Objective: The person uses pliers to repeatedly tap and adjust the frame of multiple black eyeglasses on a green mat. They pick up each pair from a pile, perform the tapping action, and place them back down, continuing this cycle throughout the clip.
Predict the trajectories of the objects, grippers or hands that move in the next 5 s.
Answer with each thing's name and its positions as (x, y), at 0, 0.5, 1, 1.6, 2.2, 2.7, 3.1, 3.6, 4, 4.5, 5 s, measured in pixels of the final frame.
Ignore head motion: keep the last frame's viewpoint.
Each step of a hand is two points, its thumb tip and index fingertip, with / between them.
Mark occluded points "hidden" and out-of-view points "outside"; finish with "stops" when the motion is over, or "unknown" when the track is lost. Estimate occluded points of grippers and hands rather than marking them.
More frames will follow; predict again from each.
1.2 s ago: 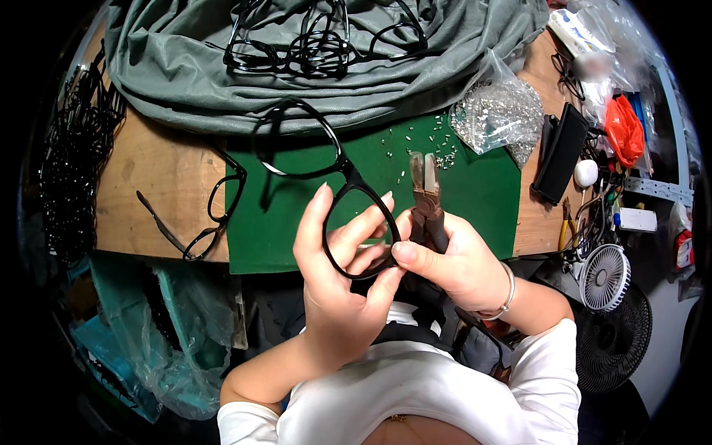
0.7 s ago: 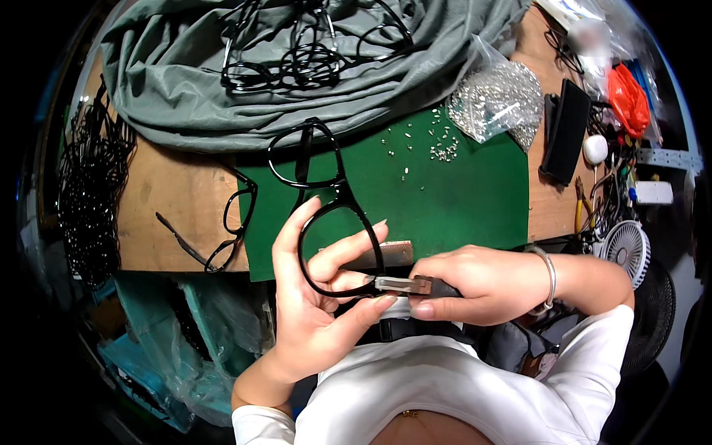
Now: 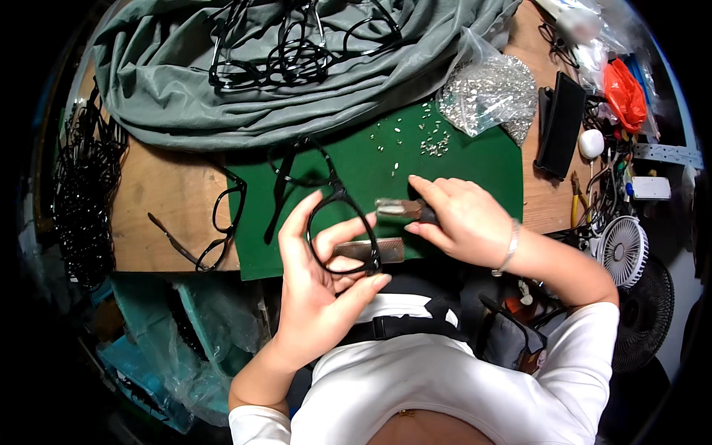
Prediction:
black eyeglass frame: (336, 189) (341, 246) (369, 244) (383, 259) (383, 266) (380, 261) (378, 272) (370, 292) (370, 272) (240, 189) hidden
black-handled pliers: (413, 209) (412, 171) (421, 190) (413, 190) (405, 193) (411, 194) (418, 206) (406, 269) (423, 237) (414, 205) (401, 220)
left hand: (379, 282)/(313, 198) (371, 325)/(308, 235) (383, 286)/(365, 245) (398, 298)/(379, 240) (391, 310)/(377, 245) (389, 307)/(372, 245) (378, 317)/(364, 250) (369, 327)/(372, 276) (375, 315)/(373, 260) (252, 228)/(234, 201) (219, 88)/(216, 71)
right hand: (419, 229)/(422, 192) (427, 187)/(430, 177) (409, 216)/(415, 202) (386, 233)/(391, 245) (383, 235)/(388, 247) (381, 237)/(388, 237) (398, 254)/(397, 244) (405, 296)/(421, 276) (419, 263)/(429, 241) (404, 227)/(413, 211) (400, 240)/(407, 221)

